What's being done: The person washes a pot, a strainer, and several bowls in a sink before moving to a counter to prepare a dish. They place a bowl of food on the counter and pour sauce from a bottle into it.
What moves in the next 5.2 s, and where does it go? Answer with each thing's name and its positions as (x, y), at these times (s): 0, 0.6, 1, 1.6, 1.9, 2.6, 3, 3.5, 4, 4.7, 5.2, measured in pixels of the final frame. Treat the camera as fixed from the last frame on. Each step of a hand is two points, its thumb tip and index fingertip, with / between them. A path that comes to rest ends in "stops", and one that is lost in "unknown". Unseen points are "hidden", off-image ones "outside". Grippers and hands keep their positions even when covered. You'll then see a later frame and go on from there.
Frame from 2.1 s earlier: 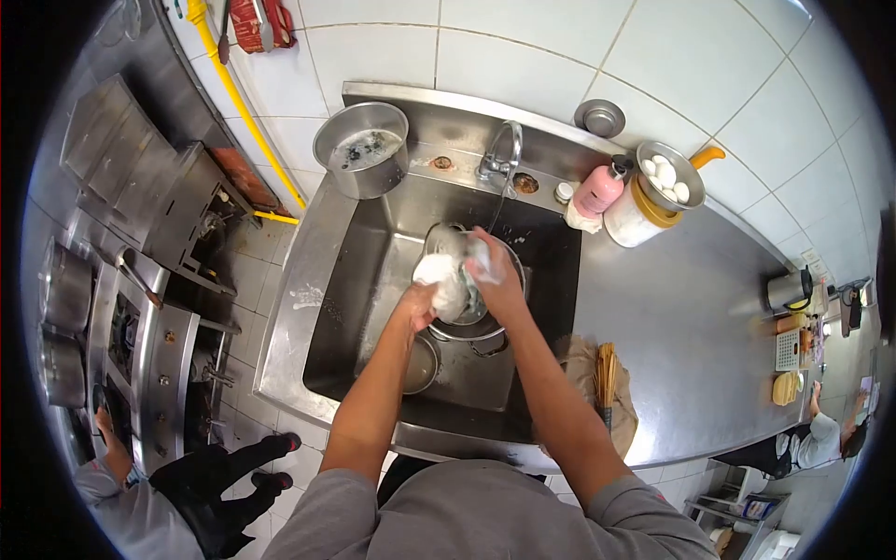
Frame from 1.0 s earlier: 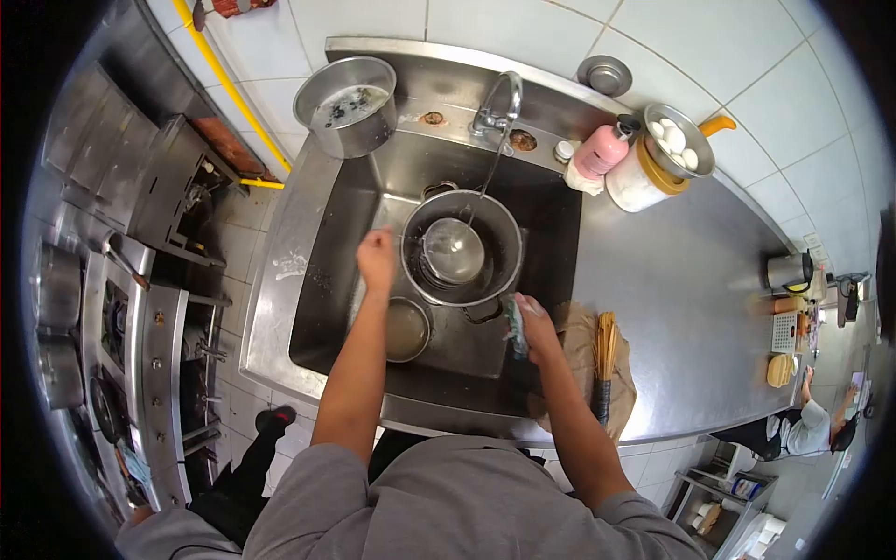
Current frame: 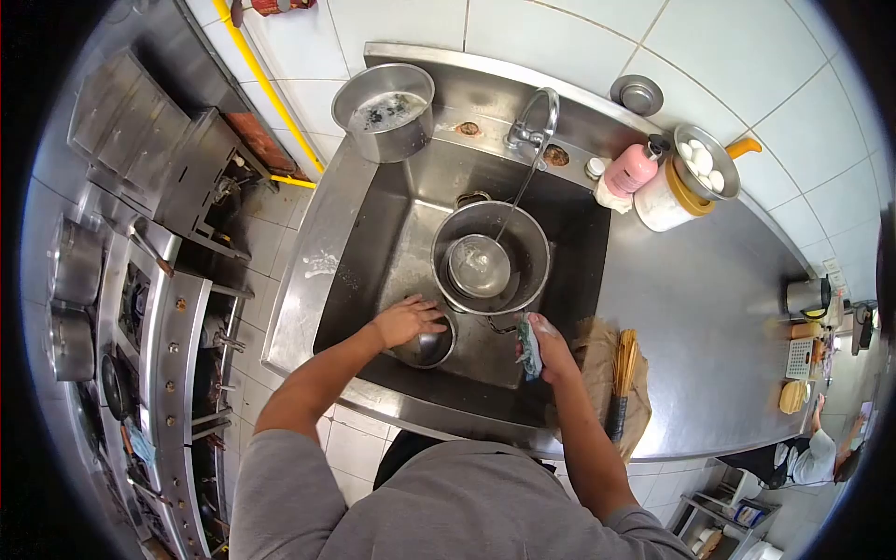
green soapy sponge: (529, 346) (499, 195) (505, 222) (490, 213) (516, 247) (491, 242) (519, 212) (486, 224) (521, 190) (496, 205) (534, 315)
steel bowl: (424, 335) (521, 201) (524, 206) (527, 241) (500, 198) (458, 230) (480, 259) (488, 251) (505, 222) (481, 232) (487, 264)
left hand: (423, 329)/(446, 326) (484, 214)/(483, 202) (487, 221)/(478, 186) (485, 238)/(499, 213) (476, 221)/(464, 177) (484, 235)/(494, 228) (470, 249)/(477, 243) (497, 227)/(497, 207) (496, 255)/(511, 228) (483, 210)/(491, 210) (493, 285)/(497, 270)
right hand: (534, 316)/(519, 320) (498, 208)/(525, 179) (518, 224)/(519, 218) (504, 216)/(495, 203) (519, 235)/(528, 227) (497, 250)/(497, 223) (516, 212)/(510, 191) (489, 230)/(496, 205) (516, 184)/(522, 180) (495, 208)/(509, 189) (538, 301)/(535, 293)

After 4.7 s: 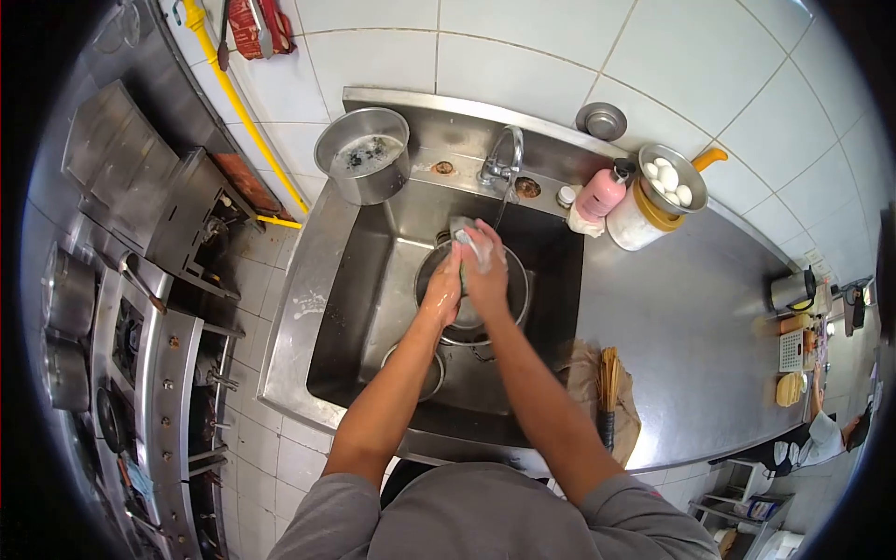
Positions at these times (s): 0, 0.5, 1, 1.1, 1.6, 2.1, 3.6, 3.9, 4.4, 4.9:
green soapy sponge: (470, 241) (515, 342) (517, 392) (518, 397) (523, 394) (541, 404) (504, 259) (472, 249) (503, 265) (532, 358)
steel bowl: (461, 266) (469, 297) stops
steel bowl: (420, 372) (420, 372) (421, 370) (431, 372) (447, 382) (445, 384) (465, 257) (468, 310) (461, 322) (470, 289)
left hand: (458, 246)/(467, 246) (474, 316)/(477, 302) (408, 355)/(402, 342) (413, 354)/(410, 347) (442, 350)/(447, 342) (425, 353)/(435, 345) (447, 252)/(445, 242) (462, 284)/(474, 249) (469, 300)/(476, 295) (447, 282)/(444, 277)
right hand: (469, 244)/(482, 225) (517, 328)/(515, 320) (517, 383)/(515, 371) (517, 388)/(516, 375) (525, 387)/(526, 369) (538, 397)/(536, 378) (504, 284)/(504, 270) (484, 248)/(481, 227) (513, 264)/(488, 256) (531, 351)/(533, 339)

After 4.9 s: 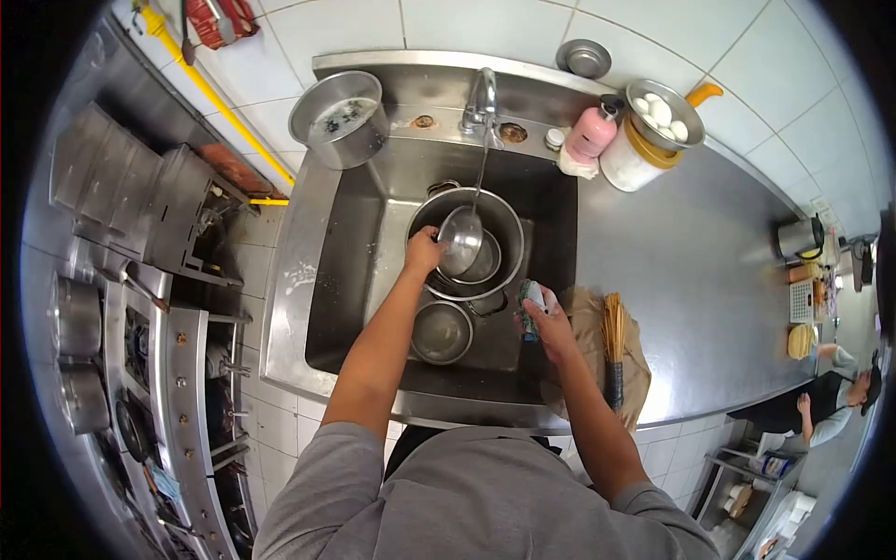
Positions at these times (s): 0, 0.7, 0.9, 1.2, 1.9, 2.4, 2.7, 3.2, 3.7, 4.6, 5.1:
green soapy sponge: (531, 308) (526, 345) (527, 342) (540, 309) (451, 213) (485, 189) (496, 175) (477, 218) (515, 347) (533, 349) (452, 216)
steel bowl: (441, 332) (458, 335) (464, 333) (461, 342) (472, 185) (465, 214) (470, 210) (454, 255) (465, 245) (475, 258) (475, 258)
steel bowl: hidden hidden hidden (494, 326) (494, 326) (494, 326) (494, 326) (494, 326) (494, 326) (481, 347) (456, 180)
left hand: (439, 238)/(435, 233) (452, 312)/(447, 310) (453, 328)/(469, 321) (438, 330)/(472, 320) (432, 194)/(442, 197) (436, 226)/(441, 209) (447, 223)/(449, 182) (457, 259)/(466, 256) (444, 241)/(437, 232) (480, 348)/(487, 346) (420, 192)/(422, 188)
right hand: (528, 300)/(530, 288) (525, 336)/(526, 318) (530, 335)/(530, 316) (553, 296)/(544, 291) (473, 216)/(471, 206) (496, 207)/(486, 192) (488, 186)/(500, 173) (480, 213)/(460, 209) (520, 335)/(509, 332) (542, 345)/(535, 331) (447, 218)/(451, 202)

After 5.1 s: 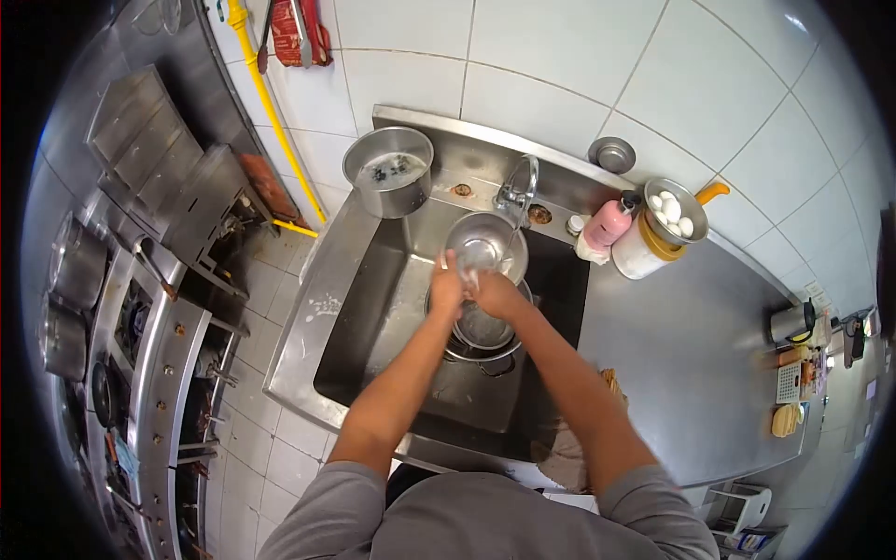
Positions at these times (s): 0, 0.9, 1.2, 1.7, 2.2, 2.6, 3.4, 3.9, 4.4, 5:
green soapy sponge: (472, 281) (506, 281) (482, 260) (394, 167) stops
steel bowl: (486, 251) (470, 250) (450, 287) (476, 292) (505, 289) (498, 291) (494, 258) (487, 245) (521, 249) (513, 276)
left hand: (453, 255)/(454, 252) (451, 273)/(438, 241) (450, 274)/(465, 266) (454, 300)/(451, 285) (493, 270)/(501, 258) (503, 249)/(504, 241) (476, 262)/(475, 256) (477, 286)/(472, 280) (465, 324)/(452, 289) (468, 291)/(469, 280)
right hand: (473, 283)/(478, 269) (504, 271)/(516, 265) (488, 258)/(484, 251) (444, 175)/(437, 176) (513, 217)/(515, 223) (501, 233)/(499, 228) (514, 224)/(507, 229) (524, 248)/(522, 238) (508, 258)/(486, 255) (540, 269)/(543, 266)

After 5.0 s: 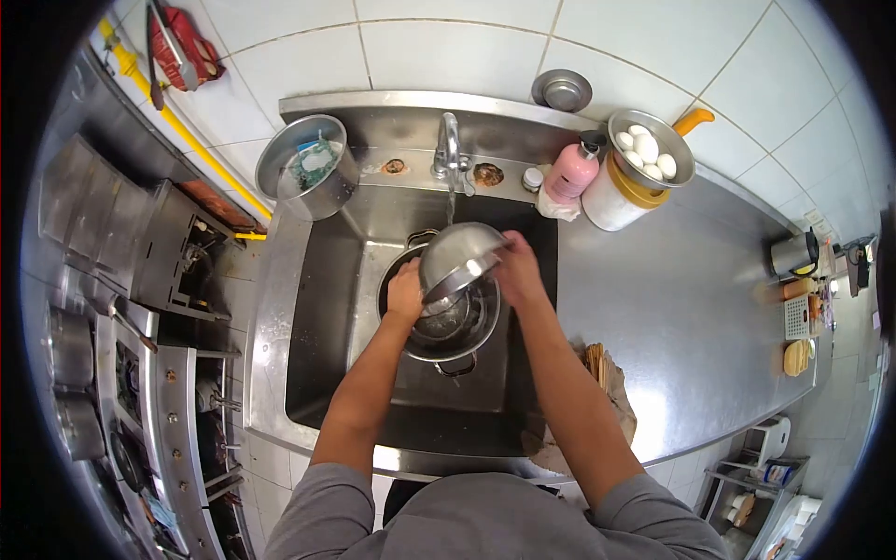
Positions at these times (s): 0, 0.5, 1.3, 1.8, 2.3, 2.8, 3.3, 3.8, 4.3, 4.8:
steel bowl: hidden hidden hidden hidden (433, 316) (433, 316) (433, 316) (439, 312) (438, 317) (443, 257)
steel bowl: hidden hidden (436, 323) (442, 306) (440, 228) (451, 201) (520, 297) (612, 295) (652, 311) (652, 311)
steel bowl: (441, 308) (448, 230) (478, 270) (606, 334) (592, 315) (594, 352) (542, 315) (629, 308) hidden hidden
steel bowl: (461, 260) (616, 318) (527, 256) (635, 330) (623, 313) (633, 338) (580, 318) (653, 315) (678, 301) (678, 301)
left hand: (422, 279)/(420, 267) (449, 235)/(453, 231) (452, 221)/(468, 227) (416, 292)/(419, 288) (407, 233)/(407, 223) (457, 216)/(464, 219) (502, 291)/(501, 273) (441, 276)/(436, 263) (421, 304)/(427, 295) (415, 271)/(418, 261)
right hand: (492, 245)/(496, 240) (630, 308)/(620, 283) (564, 247)/(568, 233) (649, 331)/(650, 323) (632, 303)/(630, 292) (638, 317)/(622, 302) (619, 308)/(615, 297) (661, 319)/(662, 311) (628, 363)/(634, 351) (476, 277)/(488, 259)

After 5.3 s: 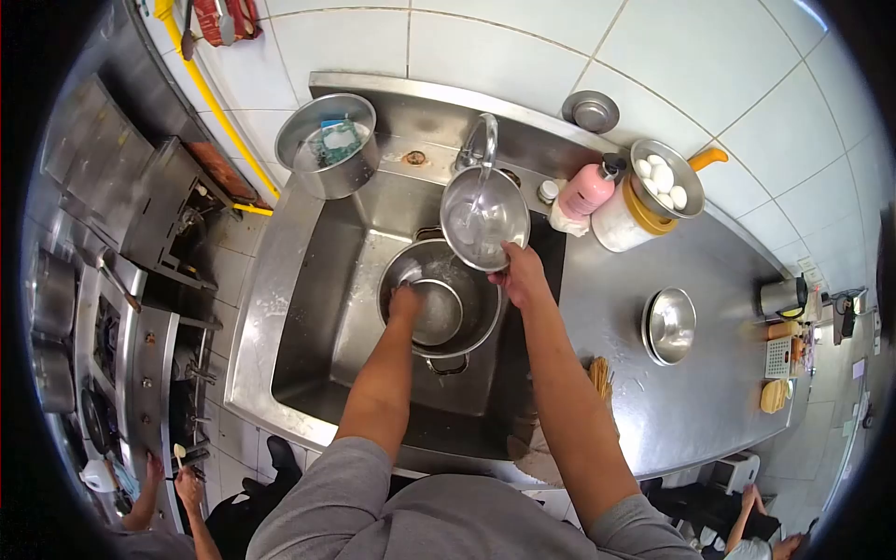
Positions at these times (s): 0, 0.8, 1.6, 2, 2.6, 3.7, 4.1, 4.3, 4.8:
steel bowl: (433, 312) (435, 303) (460, 197) (473, 290) (690, 328) (682, 328) stops
steel bowl: (484, 218) (463, 212) (502, 355) (522, 318) (665, 328) hidden hidden hidden hidden
steel bowl: hidden hidden hidden hidden (438, 313) (480, 260) (473, 254) (484, 253) (480, 260)
left hand: (427, 297)/(411, 286) (414, 291)/(418, 271) (467, 206)/(482, 212) (470, 275)/(478, 273) (426, 283)/(410, 269) (413, 267)/(418, 262) (449, 230)/(441, 222) (461, 219)/(448, 218) (455, 231)/(447, 218)
right hand: (501, 244)/(496, 241) (460, 203)/(408, 215) (523, 356)/(525, 336) (532, 335)/(546, 313) (696, 370)/(693, 362) (509, 280)/(504, 273) (506, 274)/(517, 248) (515, 277)/(531, 244) (513, 277)/(519, 249)

